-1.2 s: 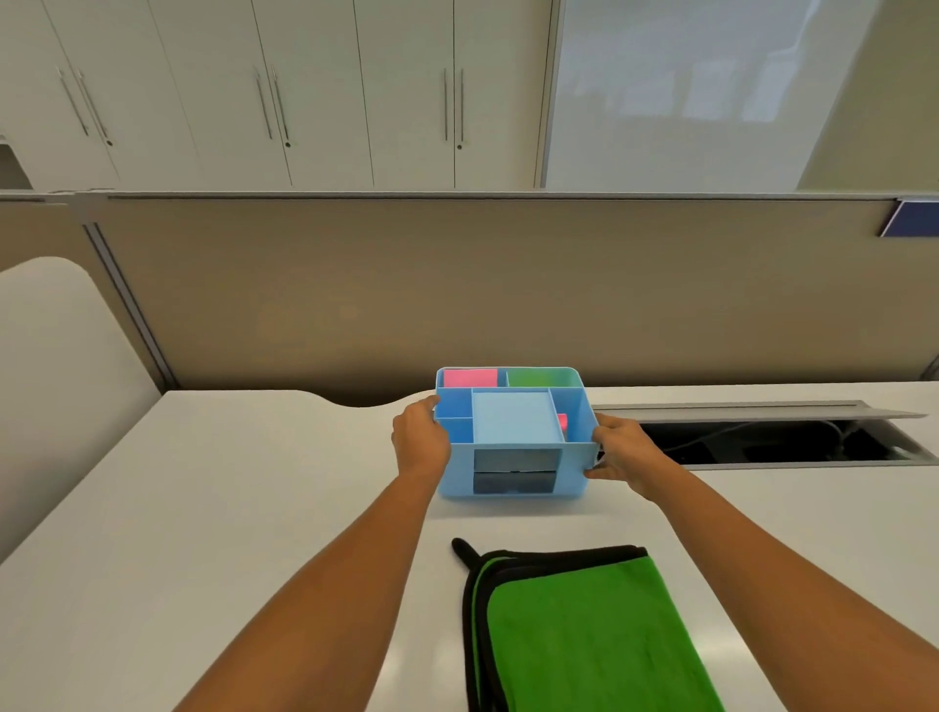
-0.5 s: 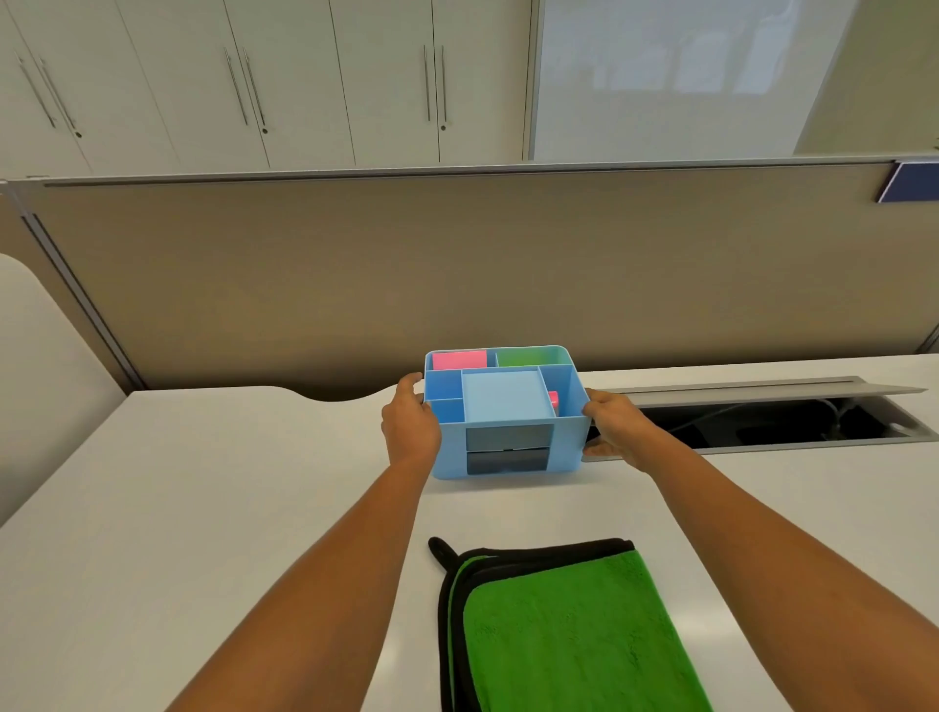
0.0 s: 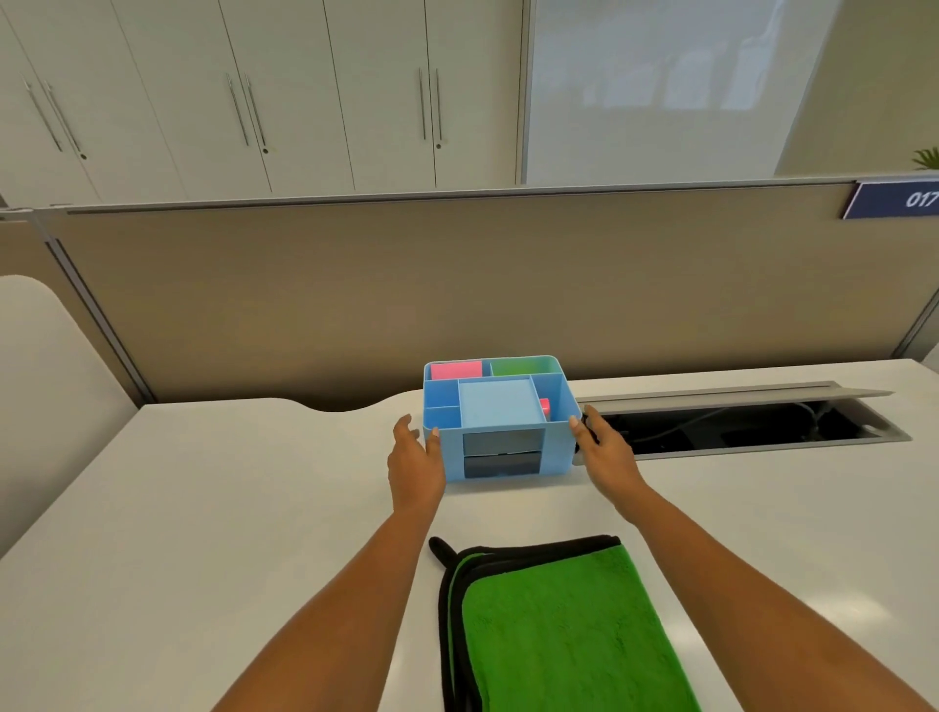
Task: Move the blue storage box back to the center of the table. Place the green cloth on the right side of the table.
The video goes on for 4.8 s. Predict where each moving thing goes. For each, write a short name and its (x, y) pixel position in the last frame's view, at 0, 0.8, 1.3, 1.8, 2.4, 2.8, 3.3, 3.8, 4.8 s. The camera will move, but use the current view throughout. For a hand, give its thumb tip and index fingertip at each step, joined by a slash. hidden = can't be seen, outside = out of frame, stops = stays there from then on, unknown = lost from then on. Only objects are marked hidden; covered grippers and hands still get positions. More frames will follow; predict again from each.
green cloth with black trim: (560, 631) (548, 662) (553, 655) (559, 655) (562, 670) (649, 631) (923, 528) outside outside
left hand: (436, 429)/(409, 415) (494, 667)/(450, 611) outside/(469, 655) (516, 710)/(469, 637) outside/(484, 669) (614, 687)/(584, 613) outside/(870, 482) outside outside
right hand: (571, 417)/(579, 405) (604, 693)/(598, 627) outside/(649, 657) (655, 680)/(653, 662) (681, 690)/(663, 648) (807, 661)/(776, 609) outside outside outside

